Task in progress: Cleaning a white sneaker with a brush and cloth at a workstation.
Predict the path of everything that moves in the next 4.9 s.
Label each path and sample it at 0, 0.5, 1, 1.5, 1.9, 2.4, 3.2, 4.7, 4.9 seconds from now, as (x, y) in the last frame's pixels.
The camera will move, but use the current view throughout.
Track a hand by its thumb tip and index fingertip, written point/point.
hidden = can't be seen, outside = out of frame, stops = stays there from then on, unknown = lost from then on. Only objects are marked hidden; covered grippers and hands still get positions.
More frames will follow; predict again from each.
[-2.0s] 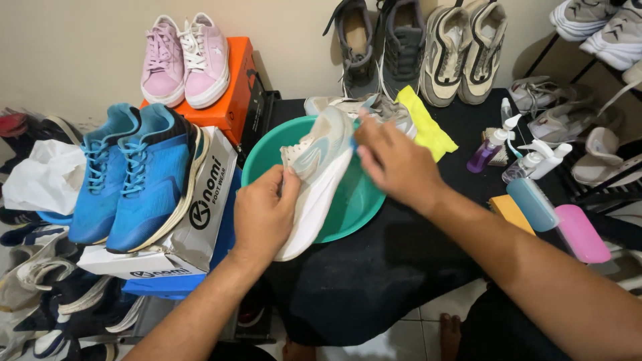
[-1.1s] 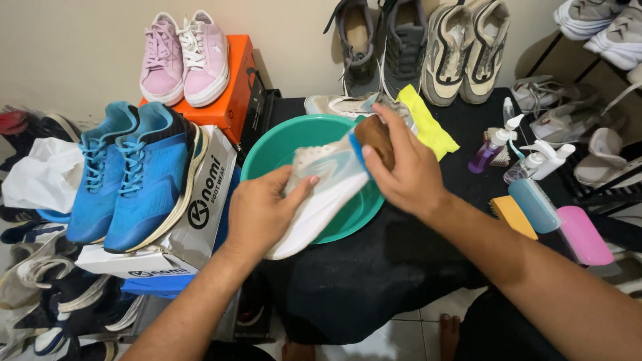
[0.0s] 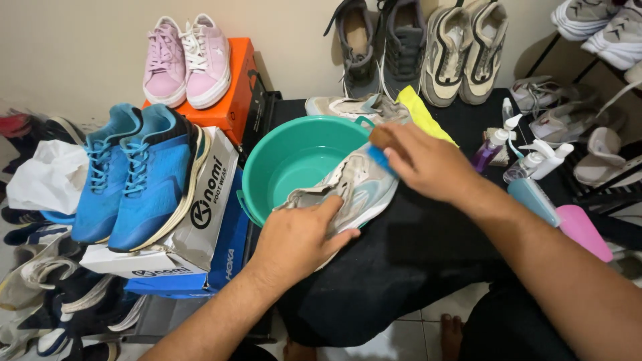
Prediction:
white sneaker with pale blue accents: (344, 199) (343, 198) (342, 200) (348, 200) (351, 207) (351, 209) (329, 157) (381, 158) (379, 158)
wooden brush with blue bristles: (382, 148) (383, 148) (386, 174) (403, 149) (426, 156) (427, 172) (422, 168) (432, 215) (451, 185)
left hand: (346, 235)/(335, 212) (348, 242)/(341, 228) (331, 216)/(317, 209) (336, 229)/(320, 207) (315, 197)/(317, 184) (354, 191)/(332, 174) (314, 174)/(326, 161) (386, 139)/(376, 148) (378, 132)/(373, 146)
right hand: (385, 153)/(379, 124) (385, 157)/(373, 123) (386, 185)/(384, 163) (377, 144)/(406, 146) (402, 157)/(419, 151) (400, 172)/(400, 157) (402, 161)/(393, 151) (405, 212)/(412, 192) (448, 152)/(448, 154)

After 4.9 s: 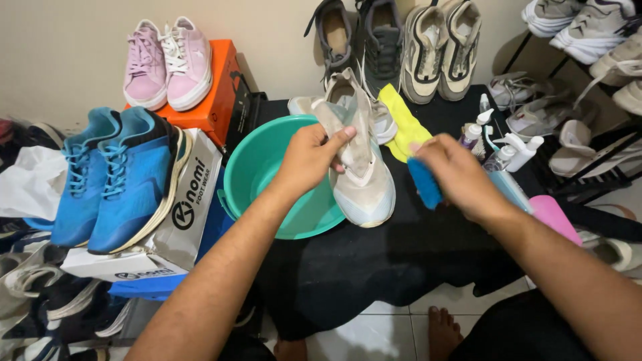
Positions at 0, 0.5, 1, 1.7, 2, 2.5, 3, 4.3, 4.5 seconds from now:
wooden brush with blue bristles: (426, 180) (376, 135) (373, 127) (362, 157) (377, 152) (380, 165) (394, 156) (404, 144) (404, 145)
left hand: (353, 130)/(349, 145) (351, 130)/(345, 154) (351, 130)/(347, 155) (350, 132)/(343, 159) (351, 133)/(343, 159) (355, 134)/(347, 162) (351, 133)/(349, 157) (381, 158)/(363, 144) (371, 150)/(360, 154)
right hand: (422, 148)/(423, 150) (372, 146)/(371, 106) (367, 138)/(371, 92) (369, 172)/(356, 140) (381, 164)/(370, 133) (384, 181)/(368, 150) (391, 169)/(384, 147) (377, 156)/(392, 137) (378, 150)/(393, 136)

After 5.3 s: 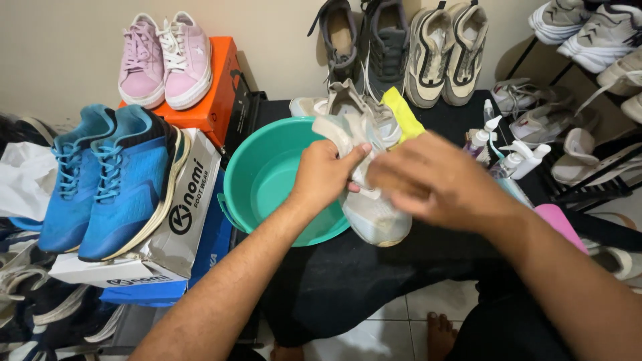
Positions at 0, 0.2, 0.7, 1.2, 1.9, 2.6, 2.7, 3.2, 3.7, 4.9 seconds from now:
wooden brush with blue bristles: (389, 178) (394, 172) (401, 156) (381, 178) (380, 177) (395, 160) (379, 187) (374, 187) (373, 184) (388, 165)
left hand: (365, 149)/(355, 171) (364, 151)/(355, 174) (364, 149)/(356, 172) (364, 147)/(352, 175) (366, 148)/(339, 173) (366, 150)/(351, 178) (367, 150)/(353, 178) (367, 141)/(362, 177) (363, 146)/(354, 179) (361, 148)/(360, 173)
right hand: (386, 194)/(371, 156) (391, 188)/(377, 154) (397, 168)/(389, 138) (379, 192)/(364, 161) (396, 188)/(366, 169) (400, 165)/(383, 144) (382, 193)/(363, 176) (379, 190)/(362, 178) (378, 189)/(361, 180) (391, 165)/(379, 148)

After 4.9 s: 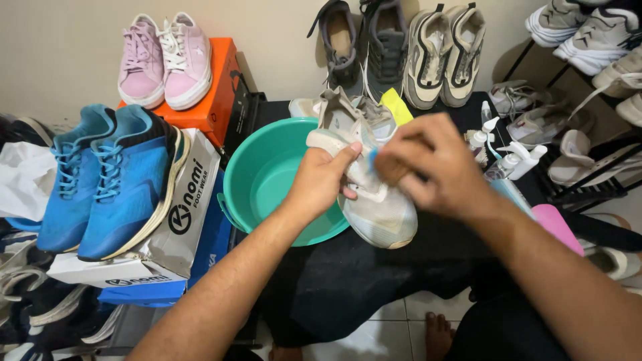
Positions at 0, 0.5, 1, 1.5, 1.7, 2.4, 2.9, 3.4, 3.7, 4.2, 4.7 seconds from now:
white sneaker with pale blue accents: (366, 172) (363, 161) (363, 163) (362, 159) (368, 170) (364, 167) (369, 170) (357, 183) (359, 184) (367, 179) (367, 187)
wooden brush with blue bristles: (389, 165) (375, 181) (368, 191) (382, 174) (410, 140) (379, 167) (391, 152) (399, 146) (395, 167) (424, 177) (414, 176)
left hand: (361, 149)/(360, 173) (360, 144)/(358, 167) (362, 139)/(357, 162) (370, 153)/(367, 156) (370, 160)/(360, 155) (356, 153)/(358, 163) (356, 153)/(358, 162) (361, 155)/(360, 157) (354, 160)/(358, 165) (385, 187)/(384, 181) (377, 211)/(371, 205)
right hand: (392, 165)/(380, 148) (377, 183)/(363, 175) (365, 194)/(352, 193) (383, 175)/(368, 163) (410, 153)/(406, 117) (371, 183)/(372, 148) (382, 163)/(385, 130) (389, 154)/(397, 122) (399, 164)/(396, 150) (432, 168)/(422, 147) (418, 159)/(413, 155)

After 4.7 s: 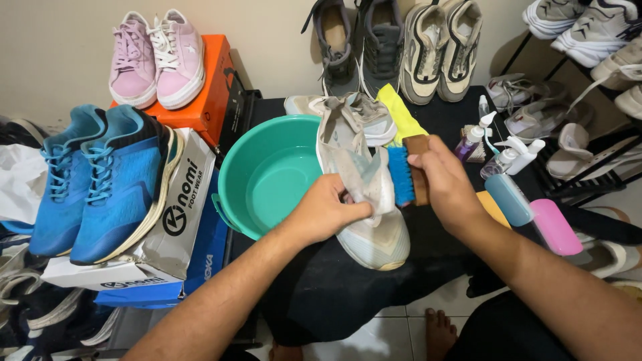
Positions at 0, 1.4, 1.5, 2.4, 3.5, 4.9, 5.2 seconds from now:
white sneaker with pale blue accents: (361, 186) (402, 215) (405, 216) (397, 223) (399, 214) (402, 212) (404, 220)
wooden brush with blue bristles: (409, 173) (451, 213) (453, 213) (415, 201) (408, 234) (417, 219) (435, 199)
left hand: (371, 209)/(366, 203) (431, 211)/(422, 190) (422, 213)/(416, 199) (392, 202)/(396, 214) (396, 199)/(397, 213) (398, 201)/(403, 211) (398, 196)/(402, 210)
right hand: (413, 156)/(407, 152) (424, 208)/(433, 199) (426, 204)/(434, 198) (419, 220)/(411, 188) (415, 250)/(399, 228) (425, 233)/(407, 205) (430, 216)/(419, 184)

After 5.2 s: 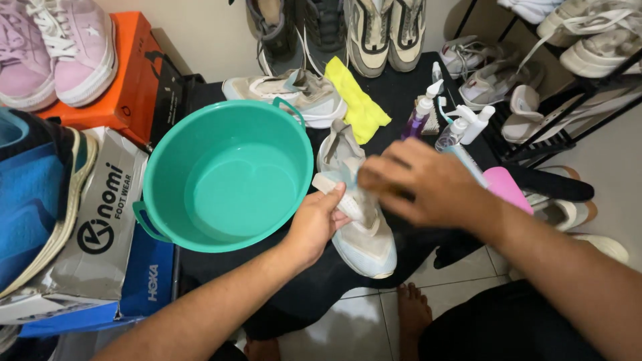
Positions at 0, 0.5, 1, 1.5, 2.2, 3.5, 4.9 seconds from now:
wooden brush with blue bristles: (379, 183) (365, 208) (360, 200) (359, 201) (375, 173) (418, 198) (408, 219)
left hand: (346, 181)/(354, 194) (346, 177)/(354, 192) (336, 188)/(348, 197) (335, 187)/(350, 195) (333, 185)/(349, 196) (337, 182)/(349, 189) (357, 194)/(350, 211)
right hand: (377, 200)/(361, 167) (362, 228)/(353, 197) (356, 214)/(361, 177) (355, 217)/(359, 182) (366, 184)/(378, 155) (389, 188)/(393, 187) (371, 198)/(364, 200)

